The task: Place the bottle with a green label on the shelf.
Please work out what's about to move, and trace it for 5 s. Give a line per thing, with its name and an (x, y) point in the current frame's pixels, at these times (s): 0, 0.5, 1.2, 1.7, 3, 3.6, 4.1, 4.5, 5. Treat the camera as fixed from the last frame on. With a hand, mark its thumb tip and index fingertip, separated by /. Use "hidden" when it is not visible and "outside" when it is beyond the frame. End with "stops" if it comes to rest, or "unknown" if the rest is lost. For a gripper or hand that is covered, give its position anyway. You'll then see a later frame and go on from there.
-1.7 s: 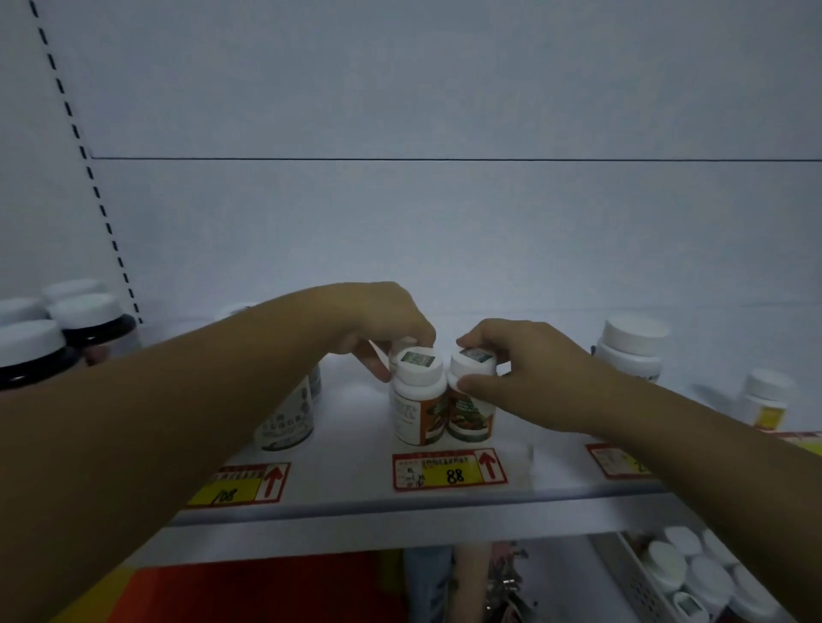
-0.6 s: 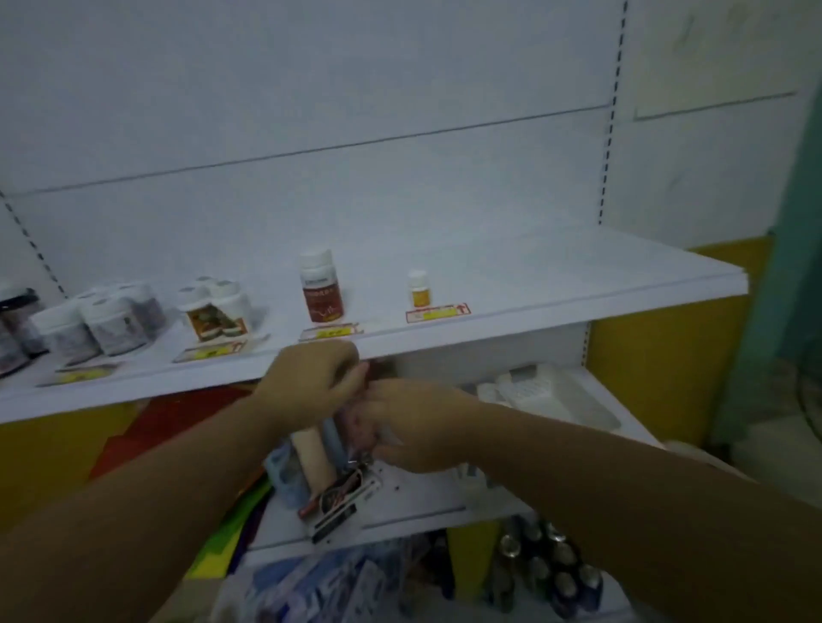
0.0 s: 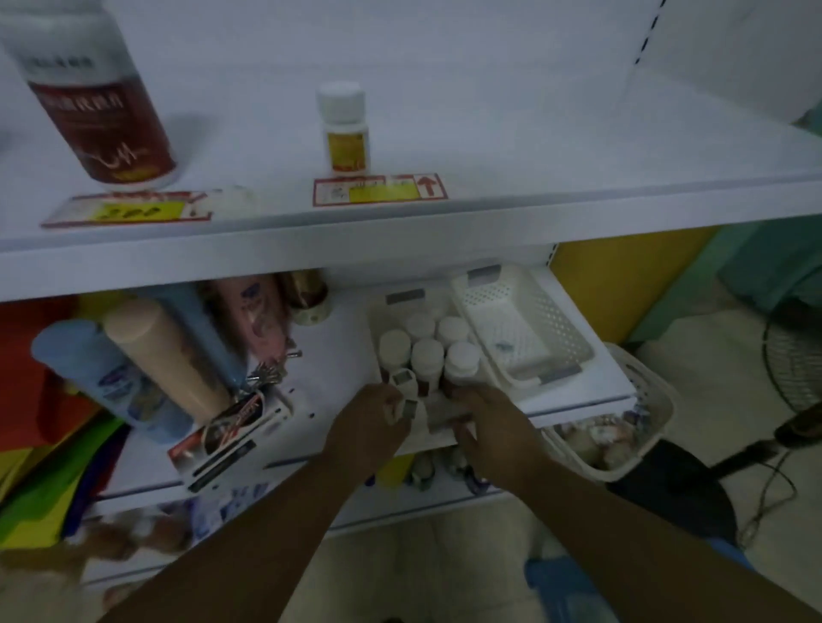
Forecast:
white bottle with green and orange label: (406, 412) (414, 411) (412, 429) hidden outside outside outside outside outside
white bottle with red label: (462, 365) (453, 364) (492, 385) hidden (186, 76) (192, 85) stops
left hand: (408, 416)/(400, 400) (420, 409)/(406, 373) (388, 379)/(390, 354) unknown
right hand: (456, 425)/(453, 398) (441, 372)/(464, 338) (479, 357)/(486, 294) unknown

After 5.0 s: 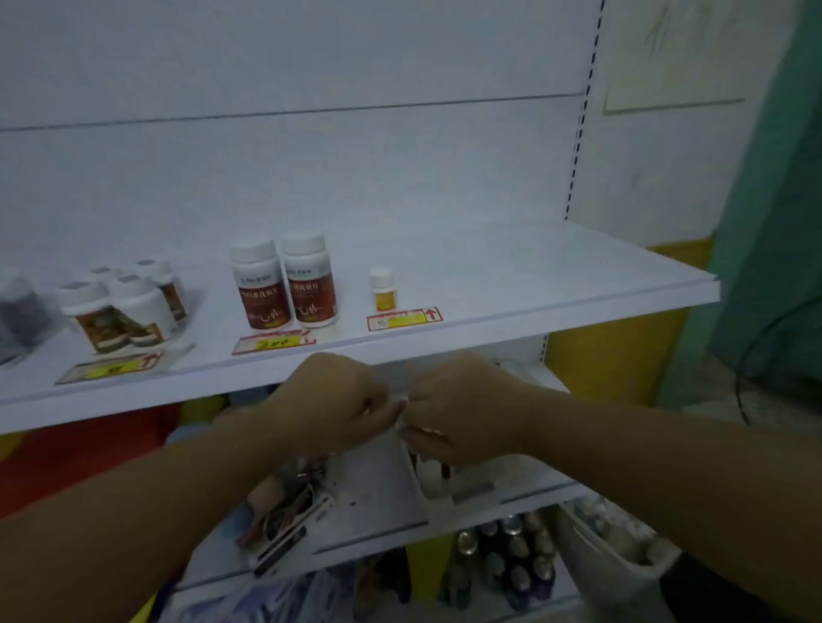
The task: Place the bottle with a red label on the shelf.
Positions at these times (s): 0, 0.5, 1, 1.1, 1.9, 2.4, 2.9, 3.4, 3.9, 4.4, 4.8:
white bottle with green and orange label: hidden (428, 460) (429, 448) (419, 431) outside (86, 419) (32, 232) (63, 171) (103, 252) (119, 258) hidden
white bottle with red label: hidden (445, 440) (453, 420) (466, 412) (317, 564) (99, 520) (223, 129) (92, 124) (69, 179) (254, 209) (259, 236)
left hand: (401, 397)/(359, 415) (434, 472)/(421, 445) (436, 451)/(423, 434) (431, 440)/(420, 430) (118, 619)/(204, 524) unknown
right hand: (410, 426)/(438, 427) (453, 460)/(454, 421) (440, 425)/(456, 406) (456, 423)/(468, 399) (282, 499)/(228, 470) (61, 424)/(81, 392) (217, 22)/(205, 84) (19, 33)/(78, 99) (20, 131)/(67, 148) (227, 183)/(230, 171) (242, 239)/(240, 236)

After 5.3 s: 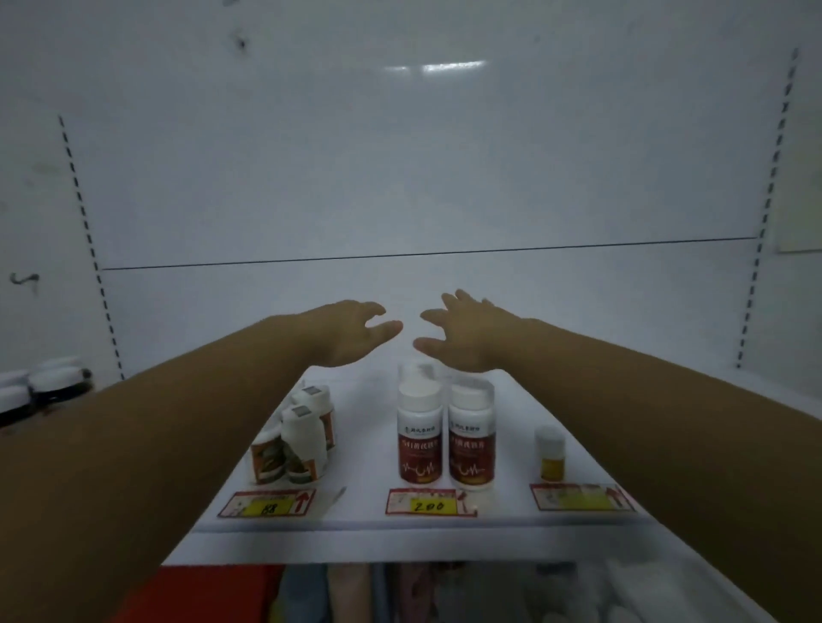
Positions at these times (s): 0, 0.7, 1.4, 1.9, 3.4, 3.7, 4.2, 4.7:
white bottle with red label: hidden hidden outside outside (242, 469) (255, 331) (396, 319) (427, 358)
white bottle with red label: hidden hidden outside outside (395, 470) (446, 312) (488, 343) (458, 380)
left hand: (401, 320)/(383, 305) outside outside/(544, 616) outside (263, 429)/(278, 393) (233, 277)/(290, 267) (406, 287)/(405, 286) (435, 358)/(433, 356)
right hand: (414, 340)/(421, 307) outside outside/(623, 593) outside (367, 388)/(349, 405) (409, 225)/(413, 272) (473, 305)/(477, 308) (449, 370)/(447, 370)

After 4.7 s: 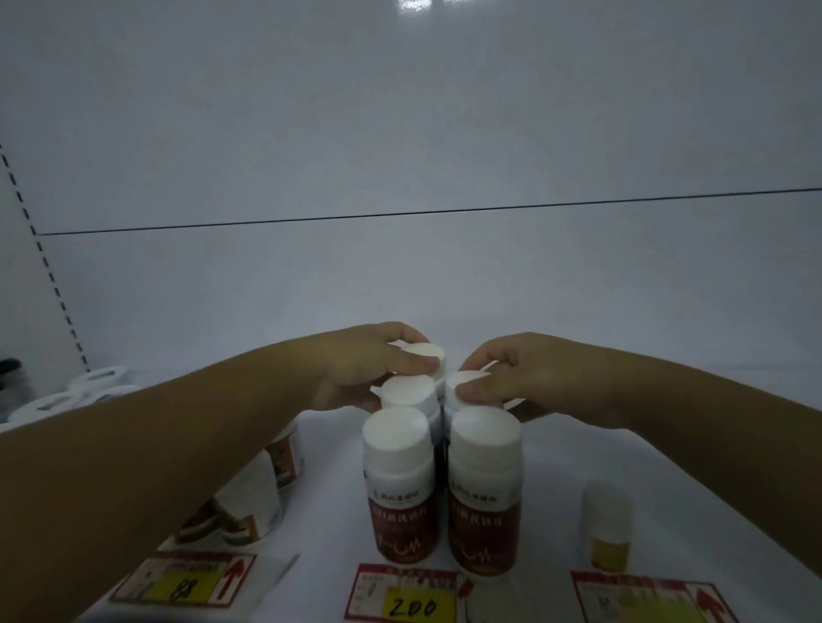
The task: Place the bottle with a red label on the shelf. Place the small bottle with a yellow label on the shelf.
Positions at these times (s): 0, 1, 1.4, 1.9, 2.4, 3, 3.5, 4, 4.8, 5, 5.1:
white bottle with red label: outside outside outside outside outside outside hidden outside (542, 564) (536, 311) (502, 250)
left hand: (436, 363)/(435, 359) (513, 472)/(504, 415) outside outside outside unknown
right hand: (452, 389)/(452, 382) outside/(639, 497) outside outside outside unknown

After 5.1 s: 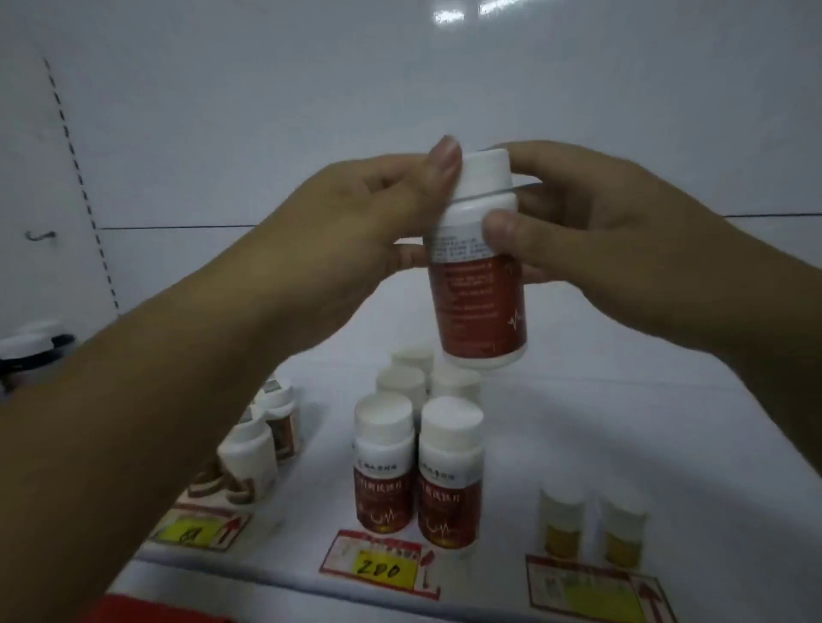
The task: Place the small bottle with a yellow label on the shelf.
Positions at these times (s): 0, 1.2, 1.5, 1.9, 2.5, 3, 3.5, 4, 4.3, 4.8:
white bottle with red label: (475, 259) (458, 373) (458, 373) (458, 373) (458, 373) (458, 373) (458, 373) (458, 373) (458, 373) hidden
small bottle with yellow label: hidden hidden hidden outside hidden hidden outside hidden hidden (584, 405)
small bottle with yellow label: hidden hidden hidden outside hidden hidden outside hidden hidden (798, 496)
left hand: (455, 146)/(498, 193) (545, 300)/(520, 275) outside outside outside outside outside unknown
right hand: (480, 218)/(449, 163) (573, 365)/(588, 318) outside outside outside outside outside unknown

